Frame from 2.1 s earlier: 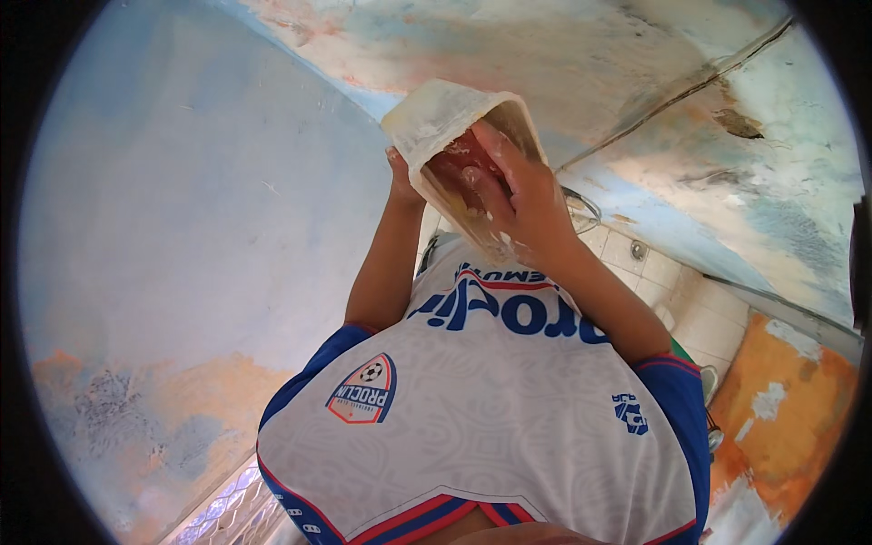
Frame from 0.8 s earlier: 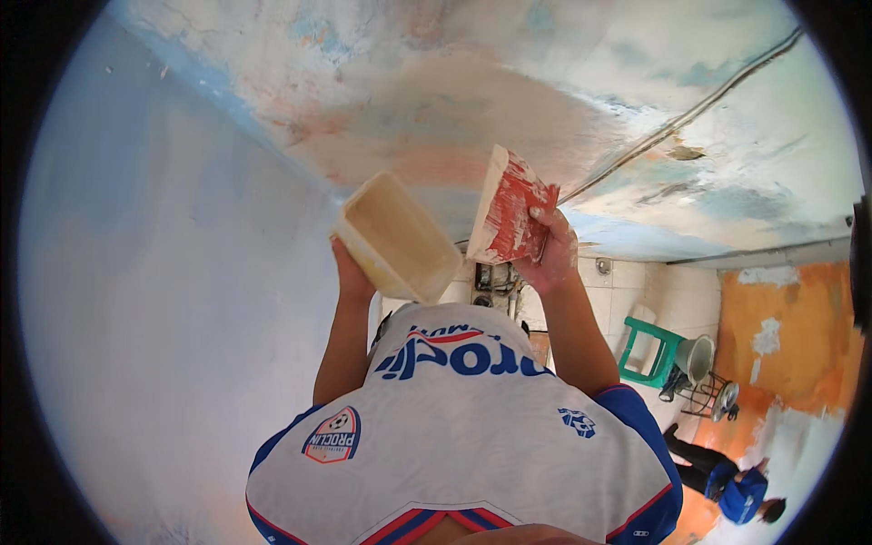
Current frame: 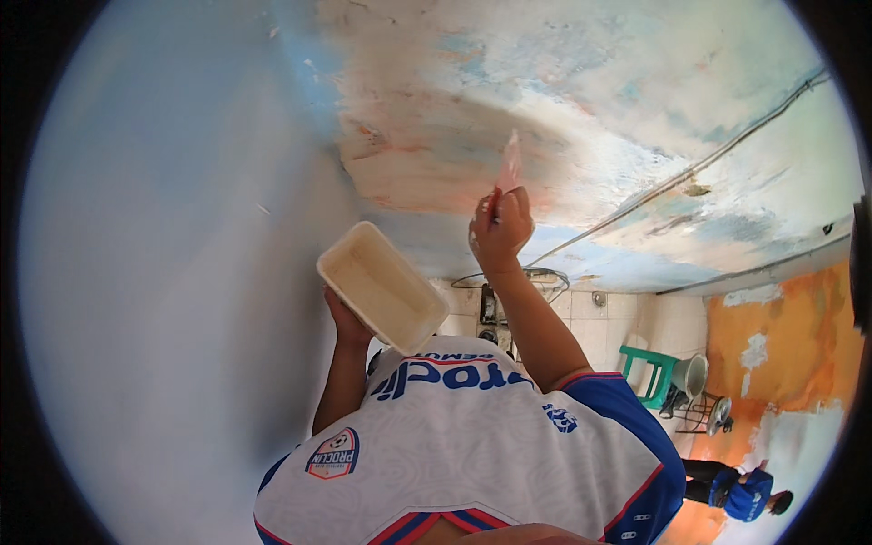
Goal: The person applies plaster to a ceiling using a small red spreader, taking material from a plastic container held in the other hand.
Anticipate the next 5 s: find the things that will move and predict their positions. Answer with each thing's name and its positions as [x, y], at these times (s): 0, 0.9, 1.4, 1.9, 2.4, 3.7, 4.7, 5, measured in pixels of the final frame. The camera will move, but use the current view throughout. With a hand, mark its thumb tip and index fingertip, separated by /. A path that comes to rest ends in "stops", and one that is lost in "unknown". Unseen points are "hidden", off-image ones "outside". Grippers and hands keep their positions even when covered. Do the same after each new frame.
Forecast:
white plastic container: [381, 287] [379, 275] [389, 274] [393, 275] [390, 266] [394, 274] [386, 271] [394, 271]
red plaster spreader: [508, 170] [589, 62] [515, 106] [483, 139] [485, 123] [511, 113] [748, 65] [545, 91]
left hand: [323, 280]/[354, 256] [328, 277]/[358, 251] [337, 278]/[368, 254] [336, 276]/[368, 252] [334, 272]/[364, 245] [338, 275]/[366, 251] [335, 272]/[368, 250] [339, 267]/[372, 244]
right hand: [490, 192]/[497, 209] [559, 103]/[560, 80] [495, 141]/[487, 120] [477, 168]/[458, 152] [471, 153]/[463, 134] [500, 145]/[480, 125] [731, 89]/[746, 65] [554, 124]/[555, 96]

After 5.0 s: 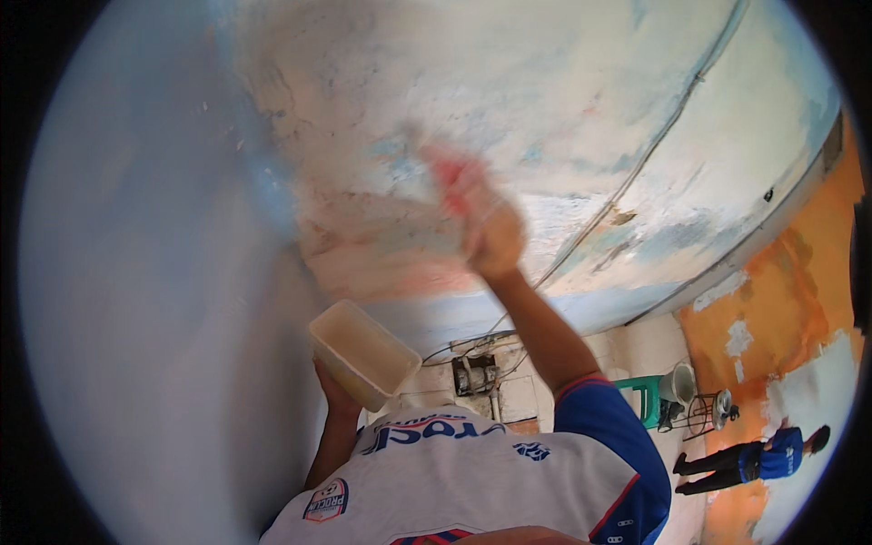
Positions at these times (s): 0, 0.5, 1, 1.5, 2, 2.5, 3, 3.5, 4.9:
white plastic container: [364, 354] [358, 351] [352, 341] [396, 363] [508, 394] [537, 405] [528, 409] [525, 413] [514, 409]
red plaster spreader: [456, 177] [417, 241] [422, 303] [430, 380] [553, 411] [578, 412] [556, 402] [552, 405] [544, 409]
left hand: [314, 356]/[340, 333] [307, 359]/[330, 334] [304, 340]/[342, 309] [355, 365]/[392, 337] [464, 379]/[498, 358] [506, 382]/[530, 364] [501, 392]/[520, 376] [508, 394]/[526, 385] [494, 386]/[516, 371]
right hand: [470, 203]/[464, 180] [423, 254]/[415, 239] [450, 332]/[470, 293] [456, 393]/[430, 373] [556, 414]/[551, 391] [583, 420]/[579, 398] [565, 407]/[557, 389] [563, 405]/[557, 387] [558, 407]/[549, 388]

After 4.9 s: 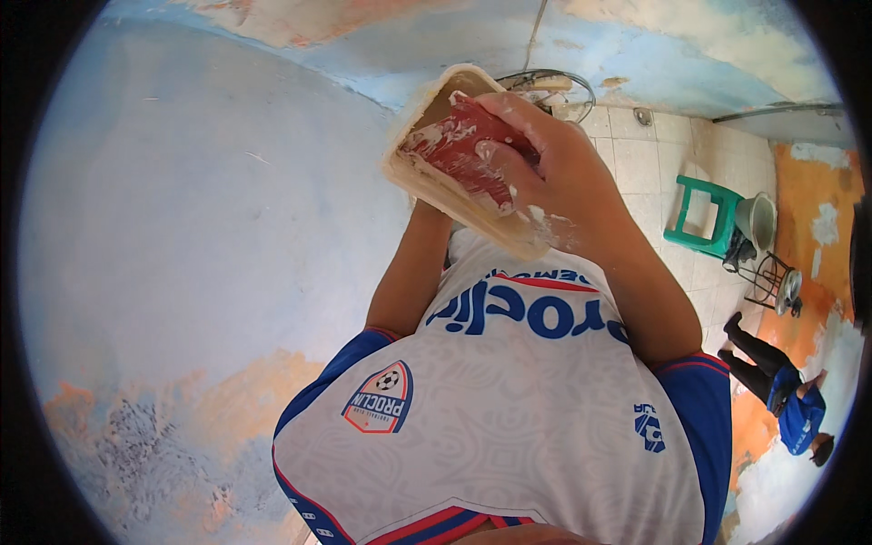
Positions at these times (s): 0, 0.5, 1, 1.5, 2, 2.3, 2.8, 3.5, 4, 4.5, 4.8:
white plastic container: [470, 157] [420, 110] [341, 78] [361, 89] [370, 89] [394, 89] [356, 112] [401, 107] [323, 139] [268, 175] [256, 181]
red plaster spreader: [461, 147] [425, 83] [328, 56] [331, 59] [361, 65] [391, 62] [388, 24] outside outside hidden hidden
left hand: [427, 119]/[470, 96] [351, 103]/[387, 74] [294, 71]/[352, 30] [296, 99]/[336, 52] [301, 103]/[340, 57] [314, 100]/[362, 59] [289, 121]/[321, 78] [348, 137]/[372, 97] [281, 183]/[295, 137] [241, 211]/[251, 168] [232, 210]/[242, 167]
right hand: [491, 148]/[477, 110] [447, 64]/[437, 33] [347, 48]/[336, 26] [340, 50]/[328, 29] [366, 44]/[363, 32] [403, 34]/[398, 23] outside outside outside unknown

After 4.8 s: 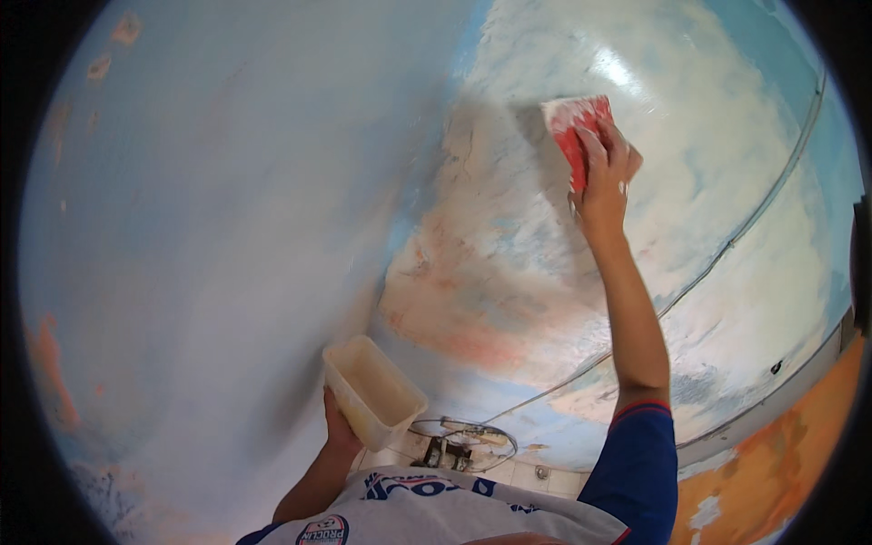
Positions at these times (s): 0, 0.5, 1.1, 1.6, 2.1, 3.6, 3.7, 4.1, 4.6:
white plastic container: [372, 392] [374, 395] [379, 397] [372, 405] [369, 411] [379, 405] [380, 405] [383, 411] [380, 421]
red plaster spreader: [578, 131] [471, 151] [488, 168] [473, 171] [478, 148] [485, 156] [482, 158] [475, 159] [485, 187]
left hand: [325, 383]/[362, 366] [324, 387]/[358, 372] [328, 387]/[362, 376] [321, 391]/[355, 378] [320, 402]/[353, 387] [329, 395]/[364, 385] [330, 393]/[364, 384] [336, 399]/[369, 390] [329, 411]/[363, 401]
right hand: [578, 166]/[578, 127] [486, 180]/[465, 155] [495, 199]/[480, 176] [478, 199]/[465, 177] [479, 183]/[470, 165] [474, 180]/[470, 170] [469, 185]/[467, 170] [463, 193]/[455, 177] [480, 214]/[462, 191]

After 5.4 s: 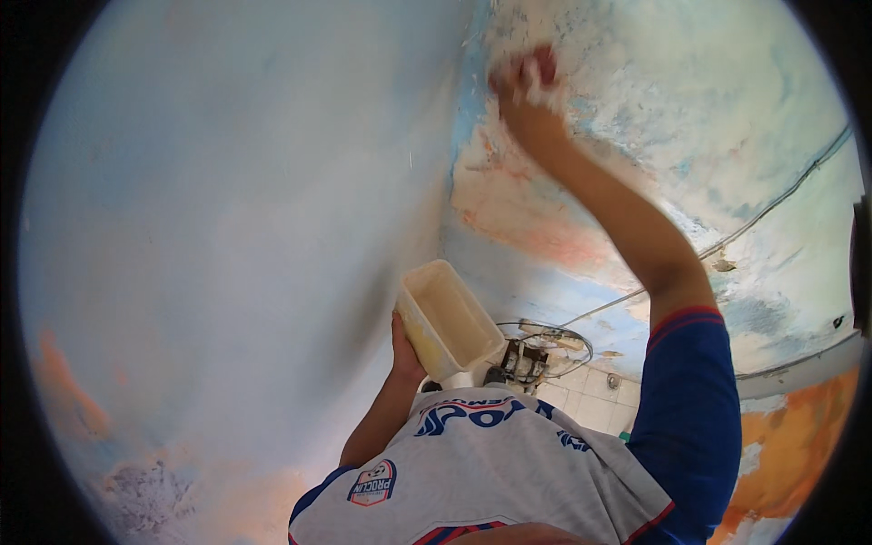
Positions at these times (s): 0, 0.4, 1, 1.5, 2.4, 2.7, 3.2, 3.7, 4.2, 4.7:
red plaster spreader: [523, 72] [529, 44] [500, 117] [523, 90] [532, 22] [501, 49] [530, 32] [531, 30] [521, 37] [530, 73]
right hand: [511, 91]/[506, 72] [504, 74]/[499, 55] [497, 124]/[492, 98] [516, 112]/[508, 98] [538, 59]/[522, 28] [532, 75]/[501, 60] [557, 61]/[523, 43] [559, 66]/[522, 43] [553, 72]/[518, 47] [565, 103]/[532, 84]

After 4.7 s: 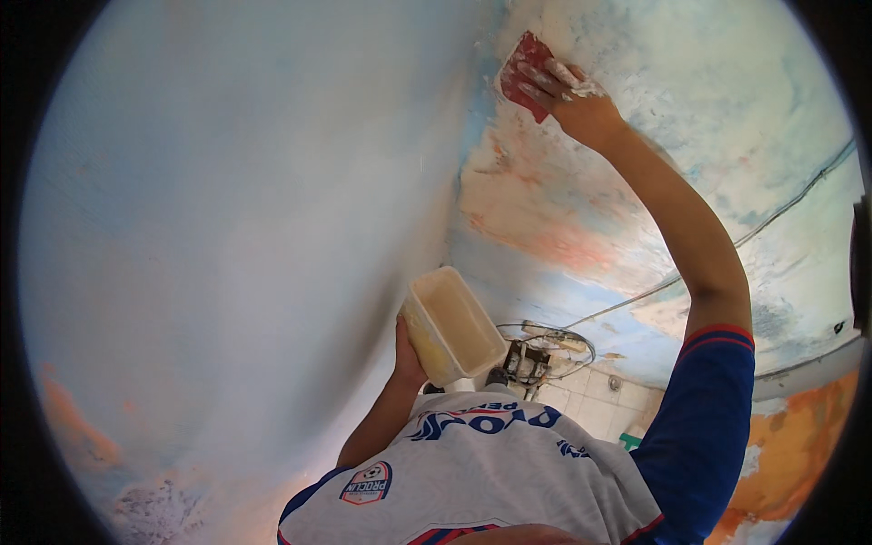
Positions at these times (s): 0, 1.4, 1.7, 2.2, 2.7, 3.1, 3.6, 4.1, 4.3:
red plaster spreader: [530, 75] [551, 26] [542, 108] [544, 109] [527, 101] [569, 6] [539, 34] [526, 81] [549, 109]
left hand: [400, 314]/[436, 301] [403, 338]/[434, 318] [414, 332]/[447, 313] [397, 313]/[432, 297] [391, 308]/[426, 295] [396, 310]/[431, 297] [397, 317]/[430, 301] [392, 317]/[425, 304] [387, 320]/[419, 307]
right hand: [565, 105]/[532, 86] [574, 45]/[548, 14] [542, 122]/[531, 101] [543, 119]/[538, 93] [522, 116]/[522, 89] [570, 44]/[572, 8] [535, 64]/[532, 34] [532, 97]/[540, 91] [547, 117]/[553, 110]

